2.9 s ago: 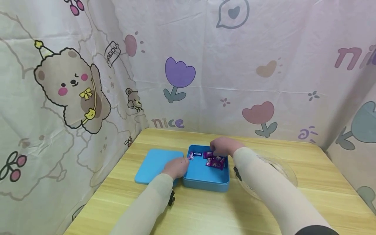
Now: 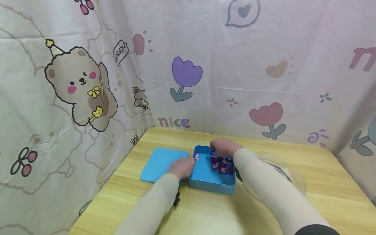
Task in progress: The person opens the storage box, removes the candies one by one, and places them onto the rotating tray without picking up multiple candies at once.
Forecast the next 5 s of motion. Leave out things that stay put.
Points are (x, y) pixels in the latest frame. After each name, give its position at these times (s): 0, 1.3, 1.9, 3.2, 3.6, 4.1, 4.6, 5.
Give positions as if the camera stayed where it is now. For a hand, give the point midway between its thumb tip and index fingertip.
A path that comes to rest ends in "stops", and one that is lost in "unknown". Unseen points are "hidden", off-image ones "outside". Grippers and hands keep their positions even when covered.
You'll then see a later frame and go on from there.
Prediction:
purple candy with blue-white label: (214, 154) (259, 161) (264, 165) hidden hidden (264, 167) stops
right hand: (210, 154) (257, 164) (259, 163) (218, 151) (203, 153) (193, 158) (195, 162) (197, 164)

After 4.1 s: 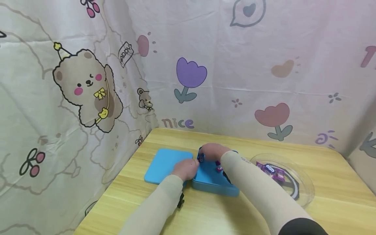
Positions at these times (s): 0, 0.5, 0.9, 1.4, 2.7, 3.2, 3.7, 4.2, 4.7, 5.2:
pink-purple wrapped candy: (201, 157) (203, 159) hidden hidden hidden hidden (274, 164) hidden hidden hidden
right hand: (198, 159) (200, 163) (202, 165) (208, 161) (266, 161) (270, 167) (270, 165) (260, 161) (240, 153) (224, 151)

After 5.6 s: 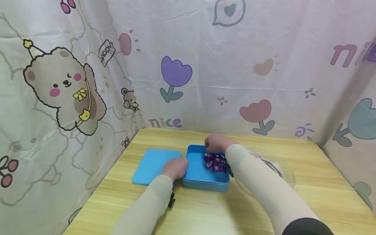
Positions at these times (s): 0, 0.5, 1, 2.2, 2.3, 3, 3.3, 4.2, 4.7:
purple wrapped candy: (209, 158) (208, 158) (205, 160) (224, 146) (230, 146) (259, 156) (268, 160) hidden hidden
right hand: (203, 150) (205, 158) (201, 161) (221, 151) (228, 151) (259, 159) (266, 163) (255, 160) (229, 158)

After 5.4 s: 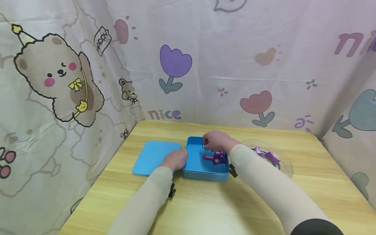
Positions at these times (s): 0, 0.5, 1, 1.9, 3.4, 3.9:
purple candy with pink-white label: (209, 157) (209, 157) (208, 157) (214, 146) (264, 163) hidden
right hand: (201, 149) (203, 155) (203, 157) (212, 146) (262, 168) (249, 162)

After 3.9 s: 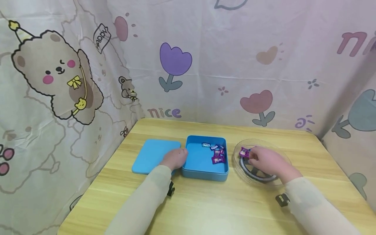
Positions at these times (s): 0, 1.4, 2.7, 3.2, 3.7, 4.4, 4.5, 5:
purple wrapped candy: (218, 161) (215, 161) (233, 155) (269, 162) (275, 164) hidden hidden hidden
right hand: (248, 162) (213, 160) (232, 158) (267, 167) (270, 169) (250, 160) (244, 157) (222, 143)

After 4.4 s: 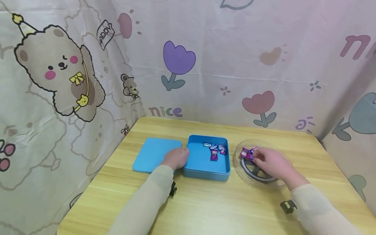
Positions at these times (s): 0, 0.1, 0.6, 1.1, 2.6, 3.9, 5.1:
purple wrapped candy: (214, 155) (214, 155) (214, 155) (214, 155) (215, 157) (239, 142) (244, 154)
right hand: (252, 160) (246, 157) (224, 143) (210, 139) (208, 157) (233, 146) (242, 157)

